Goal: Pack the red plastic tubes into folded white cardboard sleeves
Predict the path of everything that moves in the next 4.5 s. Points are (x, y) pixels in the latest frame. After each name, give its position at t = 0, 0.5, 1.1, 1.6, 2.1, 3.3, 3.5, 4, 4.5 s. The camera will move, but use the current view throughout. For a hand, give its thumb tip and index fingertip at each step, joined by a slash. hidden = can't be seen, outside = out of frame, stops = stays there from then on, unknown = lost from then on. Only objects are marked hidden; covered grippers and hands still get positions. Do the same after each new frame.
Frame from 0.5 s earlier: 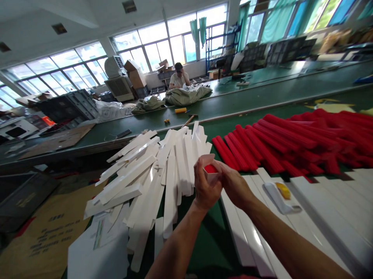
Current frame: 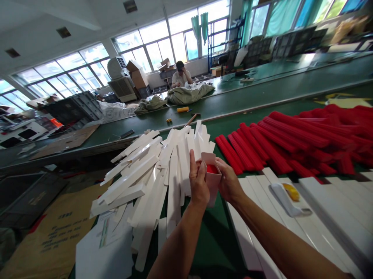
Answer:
white cardboard sleeve: (212, 181) (210, 182) (211, 184) (210, 191) (211, 197) (218, 195) (218, 195) (213, 194) (210, 190)
left hand: (201, 164)/(192, 152) (209, 163)/(212, 151) (211, 172)/(209, 157) (208, 173)/(210, 160) (210, 178)/(215, 165) (216, 181)/(222, 168) (215, 181)/(222, 167) (210, 180)/(215, 165) (208, 176)/(206, 156)
right hand: (215, 162)/(210, 161) (211, 163)/(211, 161) (209, 178)/(209, 160) (201, 181)/(204, 164) (201, 182)/(202, 169) (298, 201)/(303, 205) (298, 201)/(308, 203) (305, 215)/(308, 218) (270, 208)/(277, 216)

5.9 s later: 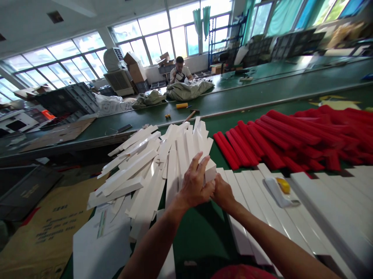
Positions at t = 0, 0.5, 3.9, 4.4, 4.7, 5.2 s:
white cardboard sleeve: (210, 174) (223, 218) (228, 220) stops
white cardboard sleeve: hidden hidden (222, 171) (220, 176) (210, 170) (209, 176)
bunch of red plastic tubes: hidden hidden hidden (220, 162) (210, 165) hidden
left hand: (213, 180)/(211, 156) (180, 183)/(168, 172) (235, 172)/(216, 155) (231, 172)/(211, 155) (220, 168)/(203, 152) (204, 159)/(204, 147)
right hand: (204, 182)/(209, 177) (212, 193)/(220, 188) unknown

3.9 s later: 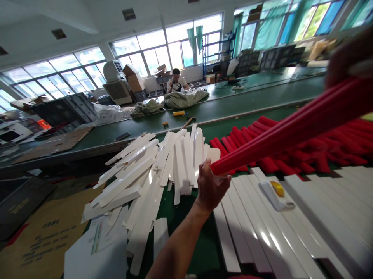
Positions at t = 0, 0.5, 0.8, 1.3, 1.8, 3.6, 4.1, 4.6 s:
white cardboard sleeve: (217, 175) (215, 180) (206, 175) (205, 181) (203, 183) (205, 188) (208, 190) (209, 191)
bunch of red plastic tubes: hidden (214, 167) (205, 171) hidden hidden hidden hidden hidden
left hand: (229, 176)/(211, 160) (226, 176)/(206, 160) (215, 173)/(198, 158) (200, 164)/(199, 154) (194, 166)/(203, 158) (199, 171)/(201, 161) (204, 174)/(207, 164) (203, 175)/(207, 164)

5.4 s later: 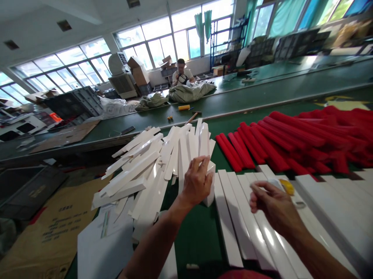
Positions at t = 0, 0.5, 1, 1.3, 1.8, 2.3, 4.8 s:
white cardboard sleeve: (209, 186) (213, 174) (211, 174) (207, 177) (191, 232) (205, 225) (212, 228)
white cardboard sleeve: hidden hidden hidden hidden (204, 147) (205, 146) (205, 168)
left hand: (211, 172)/(211, 156) (215, 174)/(212, 153) (210, 178)/(215, 161) (214, 181)/(205, 162) (206, 200)/(200, 185) (207, 187)/(200, 182) (212, 182)/(187, 164)
right hand: (253, 189)/(255, 190) (215, 168)/(218, 171) (213, 167)/(217, 173) (204, 191)/(208, 188) (209, 167)/(214, 166) (203, 150)/(205, 151) unknown

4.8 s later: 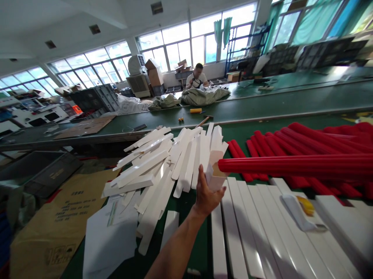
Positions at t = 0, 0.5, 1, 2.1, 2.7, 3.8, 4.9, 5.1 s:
white cardboard sleeve: (216, 172) (222, 184) (214, 180) (207, 178) (208, 183) (206, 191) (218, 188) (220, 189)
bunch of red plastic tubes: hidden hidden (219, 158) (206, 166) hidden hidden hidden hidden
left hand: (222, 187)/(199, 166) (228, 188)/(212, 170) (220, 182)/(199, 165) (201, 167)/(203, 163) (202, 169)/(205, 160) (206, 169)/(210, 159) (214, 174)/(219, 162) (215, 173)/(219, 162)

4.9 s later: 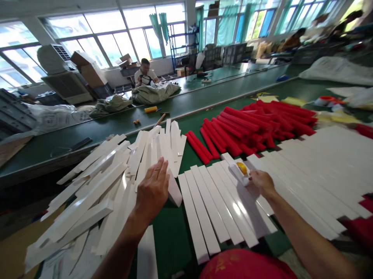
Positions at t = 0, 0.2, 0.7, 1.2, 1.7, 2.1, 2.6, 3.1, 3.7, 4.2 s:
white cardboard sleeve: (173, 189) (175, 190) (175, 189) (167, 191) (170, 173) (170, 173) (172, 178) (161, 237) (185, 227) (182, 225)
left hand: (168, 175)/(170, 161) (169, 174)/(170, 161) (169, 175)/(170, 162) (166, 174)/(167, 164) (176, 173)/(162, 157) (175, 173)/(159, 157) (173, 186)/(170, 165) (166, 192)/(158, 187) (176, 184)/(172, 189) outside/(138, 260)
right hand: (252, 170)/(250, 176) (246, 174)/(248, 176) (253, 181)/(258, 182) (239, 185)/(244, 187) (172, 171)/(177, 174) (168, 169)/(178, 165) (172, 177)/(178, 179) (181, 196)/(181, 201) (184, 188)/(184, 191) (175, 195)/(175, 197)

